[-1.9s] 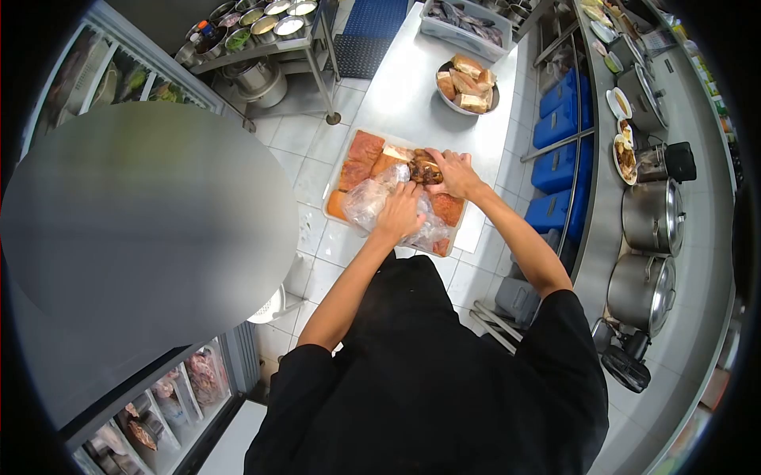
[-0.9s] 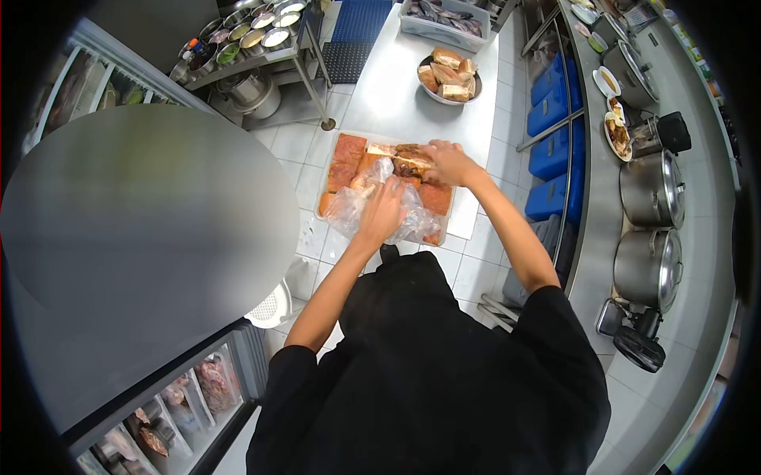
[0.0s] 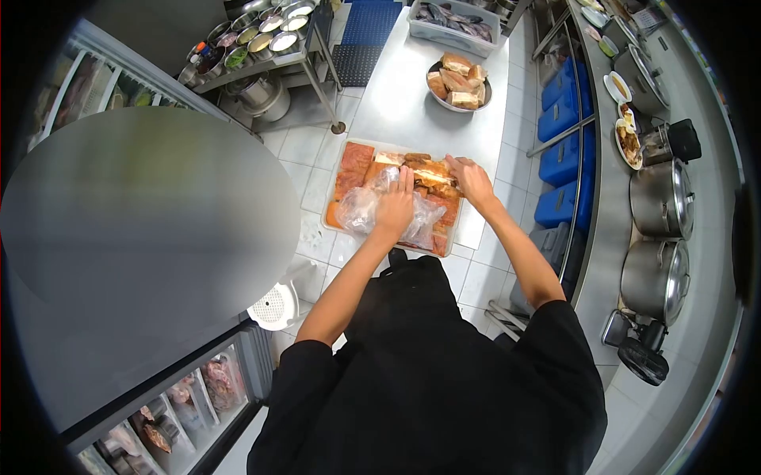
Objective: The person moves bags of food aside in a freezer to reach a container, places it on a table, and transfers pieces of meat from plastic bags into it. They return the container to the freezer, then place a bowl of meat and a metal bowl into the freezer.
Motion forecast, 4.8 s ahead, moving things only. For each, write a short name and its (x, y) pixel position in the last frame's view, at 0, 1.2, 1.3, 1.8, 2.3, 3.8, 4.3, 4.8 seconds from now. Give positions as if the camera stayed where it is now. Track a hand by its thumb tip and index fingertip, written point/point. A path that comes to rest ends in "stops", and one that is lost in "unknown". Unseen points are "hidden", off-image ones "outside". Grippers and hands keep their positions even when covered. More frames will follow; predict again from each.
clear plastic container of pork slabs: (395, 197) (397, 198) (397, 199) (394, 224) (331, 287) hidden hidden hidden
crumpled empty plastic bag: (357, 210) (328, 214) (326, 214) (343, 271) (326, 357) hidden hidden hidden
left hand: (409, 199)/(408, 168) (340, 186)/(331, 186) (336, 180)/(334, 183) (333, 233)/(349, 226) (297, 334)/(298, 318) unknown
right hand: (454, 174)/(450, 158) (453, 218)/(454, 217) (453, 218)/(454, 216) (457, 226)/(456, 221) (397, 260)/(390, 245) unknown

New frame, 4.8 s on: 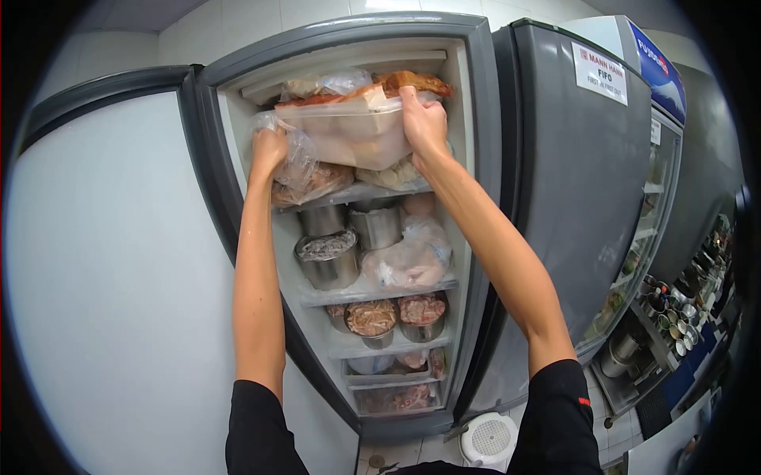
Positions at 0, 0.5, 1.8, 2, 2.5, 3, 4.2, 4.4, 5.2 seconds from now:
clear plastic container of pork slabs: (351, 128) (360, 131) (321, 128) (318, 130) (337, 125) (353, 118) (337, 123) (333, 123) (344, 130)
clear plastic food bag: (327, 84) (327, 84) (327, 84) (327, 84) (327, 84) (327, 84) (288, 86) (278, 90) (283, 106)
crumpled empty plastic bag: (289, 152) (339, 137) (369, 111) (367, 105) (396, 101) (291, 146) (287, 150) (287, 157) (280, 154)
golden roasted chicken piece: (304, 88) (304, 88) (304, 88) (304, 88) (304, 88) (304, 88) (284, 88) (278, 91) (281, 103)
left hand: (284, 125)/(279, 132) (348, 122)/(330, 103) (363, 119)/(359, 103) (366, 115)/(360, 101) (394, 102)/(387, 92) (291, 121)/(275, 112) (280, 121)/(258, 108) (283, 126)/(257, 113) (272, 143)/(244, 127)
right hand: (406, 92)/(412, 109) (414, 76)/(432, 82) (397, 69)/(404, 70) (401, 71)/(408, 82) (428, 80)/(426, 84) (423, 89)/(430, 82) (298, 81)/(306, 72) (287, 88)/(298, 80) (310, 74)/(312, 71)

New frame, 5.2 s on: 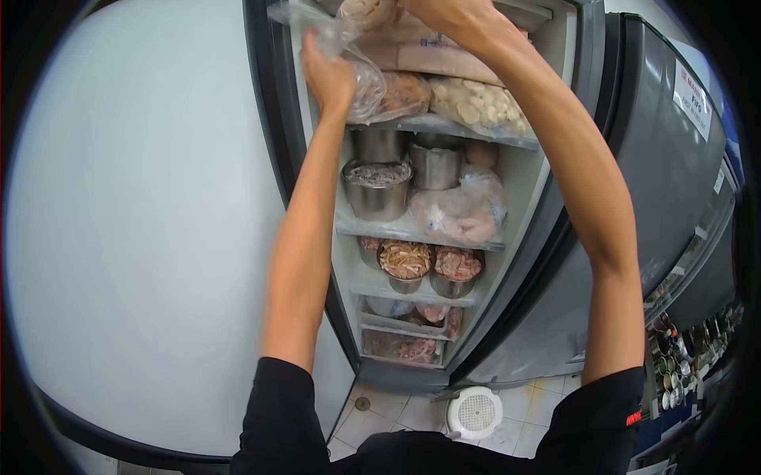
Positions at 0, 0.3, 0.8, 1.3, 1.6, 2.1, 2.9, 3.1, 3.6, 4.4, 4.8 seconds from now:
clear plastic food bag: (371, 14) (362, 129) (384, 336) (395, 358) (403, 357) (398, 384) (395, 406) (402, 401) (410, 394) (465, 418) (512, 460)
crumpled empty plastic bag: (351, 69) (348, 248) (360, 387) (363, 405) (365, 386) (354, 392) (355, 384) (365, 380) (366, 378) (451, 429) (514, 472)
golden roasted chicken piece: (367, 12) (358, 142) (384, 359) (385, 385) (386, 375) (376, 391) (382, 402) (391, 395) (422, 394) outside hidden
left hand: (343, 56)/(313, 34) (308, 177)/(364, 145) (353, 359)/(368, 350) (361, 387)/(373, 384) (364, 375)/(380, 374) (355, 386)/(367, 380) (356, 392)/(364, 390) (370, 390)/(376, 391) (364, 377)/(369, 374) (460, 417)/(462, 415) (520, 461)/(523, 459)
right hand: outside (423, 156)/(415, 137) (418, 348)/(418, 323) (418, 366)/(423, 363) (428, 372)/(421, 366) (423, 385)/(421, 374) (396, 414)/(401, 385) (401, 411)/(400, 391) (422, 398)/(419, 385) outside unknown

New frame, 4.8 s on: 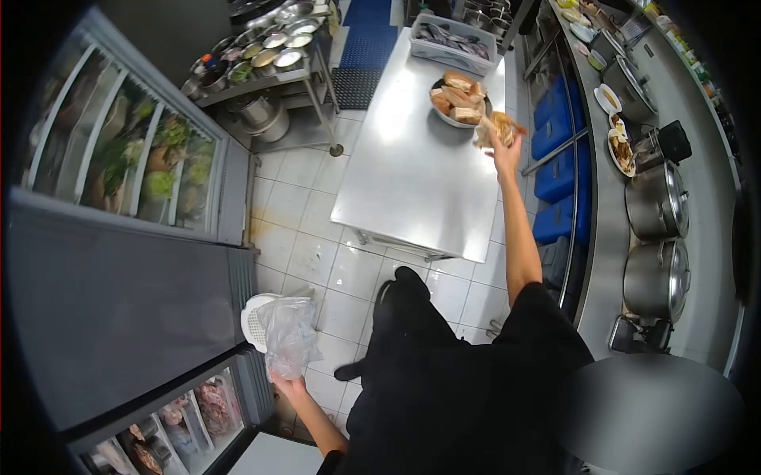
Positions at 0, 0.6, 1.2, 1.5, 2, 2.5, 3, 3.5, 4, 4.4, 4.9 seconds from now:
clear plastic food bag: (290, 330) (320, 313) (334, 310) (323, 326) (318, 394) (451, 437) hidden hidden hidden hidden hidden
crumpled empty plastic bag: (287, 361) (313, 344) (328, 343) (326, 353) (335, 385) (450, 432) hidden hidden hidden hidden hidden
golden roasted chicken piece: (497, 129) (486, 98) (480, 98) (474, 104) stops
metal bowl of meat chunks: (460, 100) (460, 100) (460, 100) (460, 100) hidden hidden hidden hidden (461, 96) (458, 94) (445, 126)
left hand: (270, 362)/(272, 350) (293, 344)/(299, 331) (306, 342)/(310, 329) (306, 359)/(308, 345) (348, 380)/(327, 398) (453, 441)/(447, 439) (531, 402)/(528, 397) (512, 407)/(518, 407) (426, 386)/(423, 385) (427, 387)/(428, 384) (406, 371)/(406, 370)
right hand: (491, 131)/(505, 128) (498, 101)/(503, 99) (489, 103)/(496, 97) (496, 132)/(491, 131) (341, 387)/(318, 379) (401, 461)/(394, 456) (377, 336)/(375, 328) (417, 244)/(419, 247) (452, 103)/(441, 112) (446, 109)/(438, 106) (458, 147)/(450, 148)

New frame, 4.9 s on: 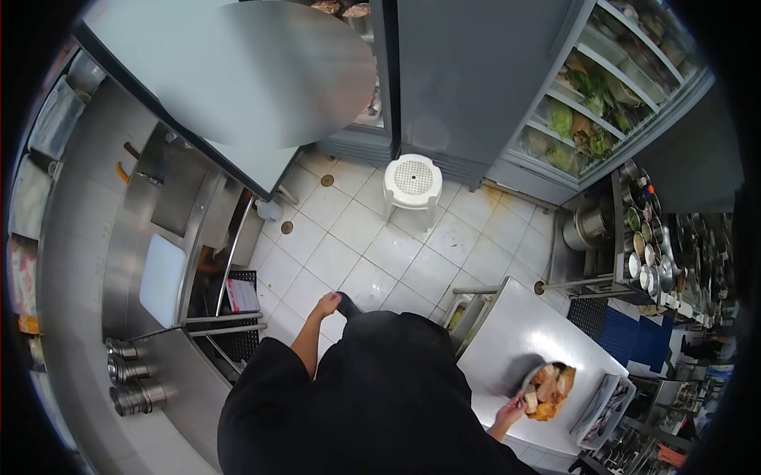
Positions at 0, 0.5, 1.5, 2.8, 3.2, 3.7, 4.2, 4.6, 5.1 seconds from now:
metal bowl of meat chunks: (547, 391) (521, 350) (499, 368) outside stops
gray freezer door: (202, 77) (202, 77) (202, 77) (202, 77) (202, 77) outside outside (590, 27) (590, 27)
left hand: (341, 296)/(340, 297) (432, 303)/(436, 299) (464, 404)/(464, 367) (488, 417)/(477, 406) outside outside (365, 58)/(376, 63) (234, 142)/(243, 140) (221, 75)/(223, 79)
right hand: (524, 399)/(525, 392) (501, 372)/(503, 363) (510, 378)/(507, 365) (563, 303)/(550, 296) (633, 249)/(625, 247) (613, 200)/(603, 200) (553, 42)/(538, 45) (402, 35)/(396, 36) (207, 83)/(206, 88)

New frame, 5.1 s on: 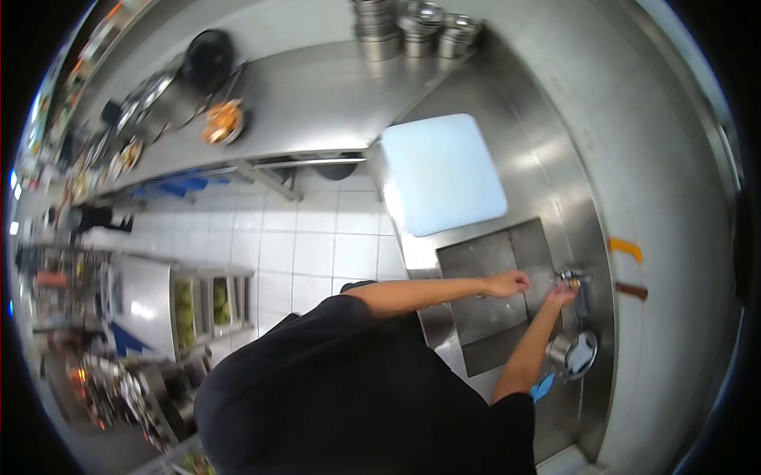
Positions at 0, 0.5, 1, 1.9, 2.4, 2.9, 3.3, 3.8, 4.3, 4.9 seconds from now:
metal bowl of meat chunks: (224, 122) (224, 122) (224, 122) (224, 122) (223, 121) (221, 123) (221, 123) (223, 122) (217, 128) (178, 206)
left hand: (526, 287)/(527, 287) (505, 279)/(504, 283) (295, 380)/(294, 379) (305, 406)/(311, 405) (243, 323)/(251, 322) (261, 309)/(270, 311) (246, 291)/(255, 294) (207, 274)/(213, 276) (281, 322)/(288, 321) outside
right hand: (573, 282)/(572, 278) (556, 278)/(569, 268) (501, 279)/(504, 288) (240, 138)/(247, 140) (232, 128)/(233, 133) (230, 133)/(228, 137) (229, 134)/(227, 138) (233, 129)/(232, 135) (226, 137)/(226, 140) (190, 214)/(192, 217)

